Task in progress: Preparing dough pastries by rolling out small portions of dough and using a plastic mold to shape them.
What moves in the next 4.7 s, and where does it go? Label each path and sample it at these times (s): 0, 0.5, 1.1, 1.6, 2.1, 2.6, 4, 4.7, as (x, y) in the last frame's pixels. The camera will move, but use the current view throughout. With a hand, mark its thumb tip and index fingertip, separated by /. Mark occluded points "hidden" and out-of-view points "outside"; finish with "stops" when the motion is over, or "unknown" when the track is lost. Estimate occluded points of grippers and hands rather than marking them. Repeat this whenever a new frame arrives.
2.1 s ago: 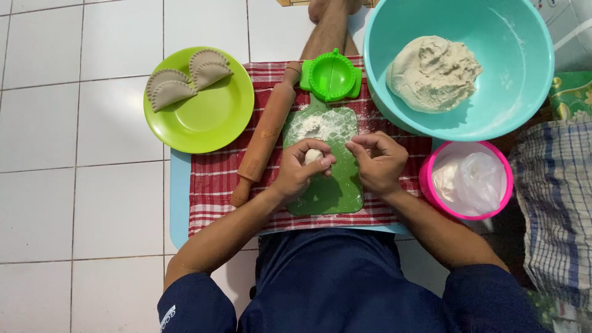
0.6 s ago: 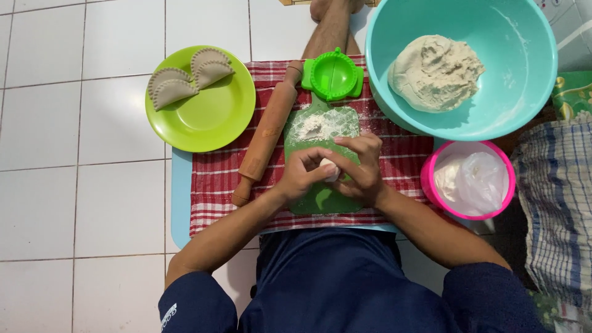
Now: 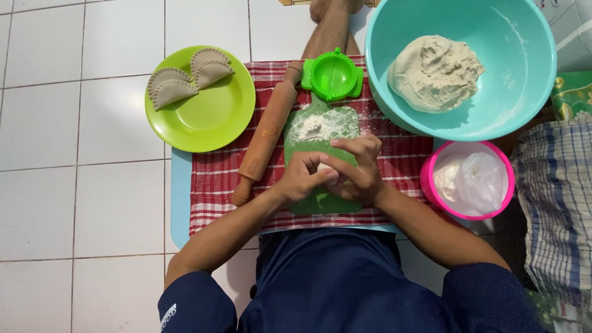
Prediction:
small piece of white dough: (326, 168) (326, 170) (329, 152) (332, 157) (335, 167) (335, 169) (335, 152) (330, 157)
left hand: (337, 170)/(338, 169) (339, 179)/(337, 171) (328, 155)/(327, 145) (334, 162)/(331, 146) (333, 162)/(337, 152) (329, 155)/(333, 153) (327, 153)/(326, 141) (329, 156)/(329, 155)
right hand: (321, 172)/(317, 155) (319, 176)/(319, 154) (332, 160)/(333, 150) (336, 154)/(335, 156) (318, 168)/(323, 147) (320, 167)/(330, 154) (330, 159)/(334, 148) (331, 161)/(333, 156)

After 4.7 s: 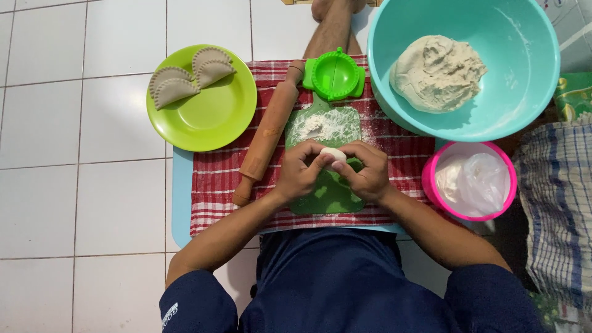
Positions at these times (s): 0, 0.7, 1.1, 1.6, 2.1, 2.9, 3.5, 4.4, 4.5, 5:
left hand: (332, 155)/(332, 154) (336, 156)/(335, 147) (335, 160)/(332, 157) (332, 154)/(334, 149) (335, 159)/(336, 155) (335, 160)/(332, 155) (332, 155)/(331, 158) (334, 160)/(332, 169) (340, 162)/(339, 162) (335, 157)/(336, 151)
right hand: (333, 160)/(335, 154) (334, 157)/(338, 156) (337, 159)/(338, 164) (334, 159)/(342, 161) (340, 156)/(344, 168) (332, 160)/(339, 165) (339, 158)/(346, 172) (344, 156)/(340, 160) stops

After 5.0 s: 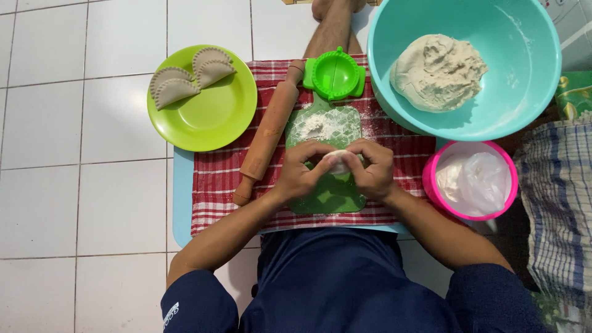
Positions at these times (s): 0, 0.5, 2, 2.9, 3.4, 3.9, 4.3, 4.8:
small piece of white dough: (338, 161) (337, 164) (336, 171) (335, 157) (333, 153) (336, 149) (337, 156) (337, 151)
left hand: (335, 156)/(336, 150) (342, 170)/(339, 160) (335, 169)/(323, 185) (330, 151)/(331, 158) (339, 161)/(327, 168) (331, 154)/(329, 150) (335, 157)/(326, 161) (333, 156)/(330, 153)
right hand: (343, 151)/(342, 158) (340, 153)/(340, 159) (342, 162)/(333, 162) (337, 158)/(339, 165) (342, 156)/(337, 152) (337, 155)/(337, 158) (337, 164)/(345, 173) (343, 149)/(340, 155)

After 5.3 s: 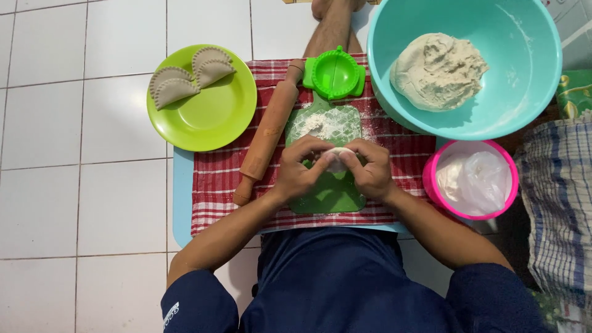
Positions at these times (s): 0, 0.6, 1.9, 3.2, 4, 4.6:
left hand: (333, 154)/(334, 144) (336, 156)/(327, 143) (325, 146)/(324, 153) (331, 155)/(330, 156) (332, 156)/(332, 156) (333, 165)/(324, 170)
right hand: (339, 150)/(338, 156) (335, 154)/(340, 159) (335, 159)/(338, 170) (335, 159)/(333, 153) (337, 157)/(335, 156) (340, 166)/(338, 157)

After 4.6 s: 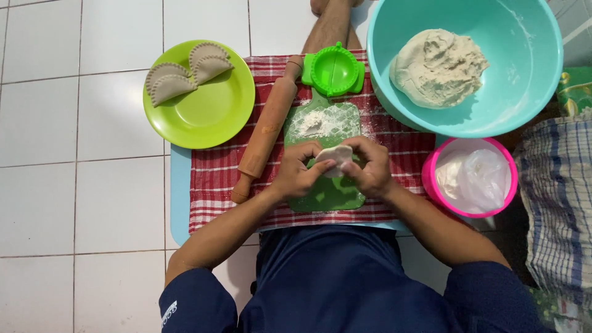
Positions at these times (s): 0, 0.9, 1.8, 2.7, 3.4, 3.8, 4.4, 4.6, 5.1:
small piece of white dough: (335, 159) (332, 139) (330, 132) (331, 137) (342, 136) (336, 154) (323, 143) (312, 144) (311, 145)
left hand: (334, 162)/(325, 167) (335, 151)/(323, 166) (329, 136)/(322, 122) (329, 140)/(325, 124) (326, 145)/(328, 127) (332, 166)/(336, 133) (330, 152)/(331, 132) (331, 152)/(324, 137) (331, 145)/(329, 129)
right hand: (341, 163)/(339, 154) (342, 145)/(342, 153) (337, 136)/(338, 117) (339, 137)/(340, 120) (343, 135)/(349, 119) (333, 156)/(330, 140) (323, 169)/(329, 142) (329, 165)/(335, 139) (332, 160)/(335, 140)

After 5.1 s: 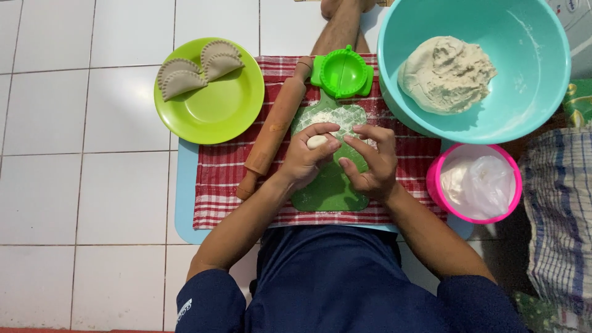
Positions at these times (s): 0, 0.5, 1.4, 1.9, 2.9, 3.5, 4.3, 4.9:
small piece of white dough: (318, 142) (320, 139) (340, 153) (343, 152) hidden hidden (347, 159) (345, 163)
left hand: (339, 142)/(336, 126) (333, 137)/(340, 119) (349, 165)/(354, 145) (347, 153)/(350, 146) (350, 166)/(349, 155) (354, 173)/(345, 164) (349, 161)/(349, 134) (343, 156)/(343, 127)
right hand: (340, 157)/(344, 137) (338, 157)/(343, 136) (328, 157)/(334, 133) (331, 153)/(340, 129) (328, 162)/(330, 148) (331, 159)/(335, 153) (329, 157)/(342, 146) (327, 160)/(331, 143)

